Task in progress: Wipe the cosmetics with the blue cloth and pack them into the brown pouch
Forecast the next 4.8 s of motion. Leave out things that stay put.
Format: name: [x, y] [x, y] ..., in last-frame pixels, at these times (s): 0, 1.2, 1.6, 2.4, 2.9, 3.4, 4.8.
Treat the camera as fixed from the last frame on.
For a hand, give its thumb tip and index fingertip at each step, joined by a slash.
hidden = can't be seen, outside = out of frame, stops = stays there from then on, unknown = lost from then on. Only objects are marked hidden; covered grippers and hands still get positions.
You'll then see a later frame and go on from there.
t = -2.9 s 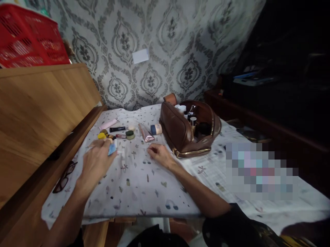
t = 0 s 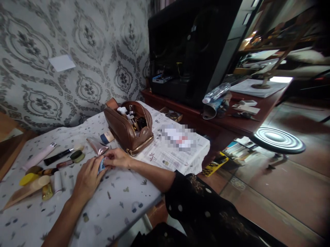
blue cloth: [102, 165] [83, 165] [85, 161] [88, 162] [96, 165] [89, 164] [88, 164]
pale tube with pink cap and purple print: [107, 165] [95, 166] [97, 163] [98, 164] [100, 163] [98, 162] [97, 162]
left hand: [106, 168]/[104, 158] [86, 164]/[87, 164] [87, 164]/[87, 153] [87, 163]/[89, 159] [95, 165]/[99, 162] [89, 164]/[92, 159] [92, 164]/[93, 156]

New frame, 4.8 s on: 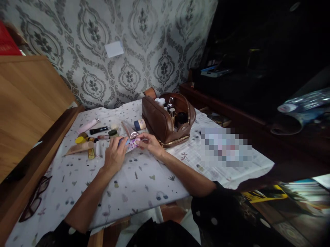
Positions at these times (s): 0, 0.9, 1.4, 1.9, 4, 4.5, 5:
blue cloth: [124, 143] [119, 154] [131, 149] [127, 150] hidden [122, 154] [122, 152]
pale tube with pink cap and purple print: [132, 144] [130, 147] [135, 143] [133, 144] [131, 148] [138, 157] [139, 154]
left hand: [127, 145]/[128, 138] [119, 144]/[122, 141] [129, 151]/[132, 141] [121, 151]/[127, 148] unknown
right hand: [134, 142]/[137, 140] [134, 147]/[133, 140] [133, 144]/[137, 144] [133, 148]/[134, 143] [129, 155]/[131, 149] [131, 150]/[131, 154] [131, 142]/[130, 149]

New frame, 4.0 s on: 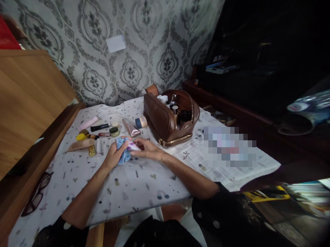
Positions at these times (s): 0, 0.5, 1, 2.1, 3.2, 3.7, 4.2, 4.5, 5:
blue cloth: hidden [123, 152] [123, 150] [157, 145] [184, 144] [183, 145] [178, 145] [175, 146] [171, 147]
pale tube with pink cap and purple print: [133, 146] [140, 155] [140, 152] [194, 118] [193, 114] [186, 124] [184, 123] [185, 121] [187, 120]
right hand: [130, 153]/[132, 147] [132, 149]/[132, 152] [132, 140]/[131, 147] [195, 114]/[200, 111] [190, 110]/[189, 105] [184, 120]/[185, 122] [187, 117]/[185, 120] [190, 117]/[187, 120] [195, 116]/[189, 111]

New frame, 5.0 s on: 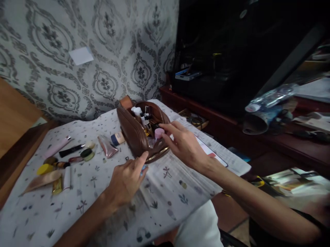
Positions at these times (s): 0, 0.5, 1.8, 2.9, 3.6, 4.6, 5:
blue cloth: [143, 170] [119, 174] [105, 167] [102, 167] [105, 175] [104, 172] [104, 173]
beige jar with navy lid: [118, 139] [118, 139] [114, 160] [115, 162] [116, 157] [115, 157] [114, 159]
left hand: [144, 166]/[148, 153] [114, 175]/[121, 169] [109, 152]/[109, 154] [104, 154]/[106, 160] [110, 162]/[112, 152] [101, 153]/[114, 152] unknown
right hand: [163, 133]/[158, 127] [132, 167]/[126, 167] [110, 174]/[112, 152] [114, 173]/[109, 158] [110, 159]/[113, 155] [107, 171]/[112, 152] [107, 167]/[113, 153]

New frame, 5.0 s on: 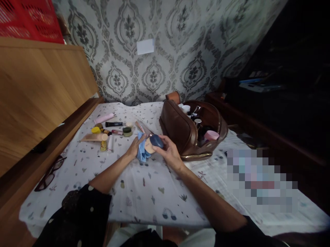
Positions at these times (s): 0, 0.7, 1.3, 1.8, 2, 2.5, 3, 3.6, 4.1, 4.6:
blue cloth: [144, 150] [144, 151] [145, 151] [144, 151] [144, 151] [144, 150] [142, 151] [156, 136] [167, 151] [168, 154]
beige jar with navy lid: [154, 143] [156, 145] [156, 145] [155, 146] [155, 147] [155, 145] [152, 152] [167, 156] [207, 113] [200, 118]
right hand: [152, 146]/[155, 137] [149, 153]/[154, 136] [152, 151]/[153, 138] [157, 140]/[155, 137] [159, 138]/[152, 139] [153, 144]/[153, 145] [153, 148]/[149, 152] [171, 172]/[164, 151] [207, 113]/[202, 109] [195, 124]/[200, 113]

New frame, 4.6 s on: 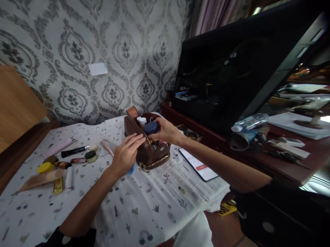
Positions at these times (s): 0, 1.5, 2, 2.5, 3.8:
beige jar with navy lid: [151, 130] hidden hidden [151, 133] [151, 137]

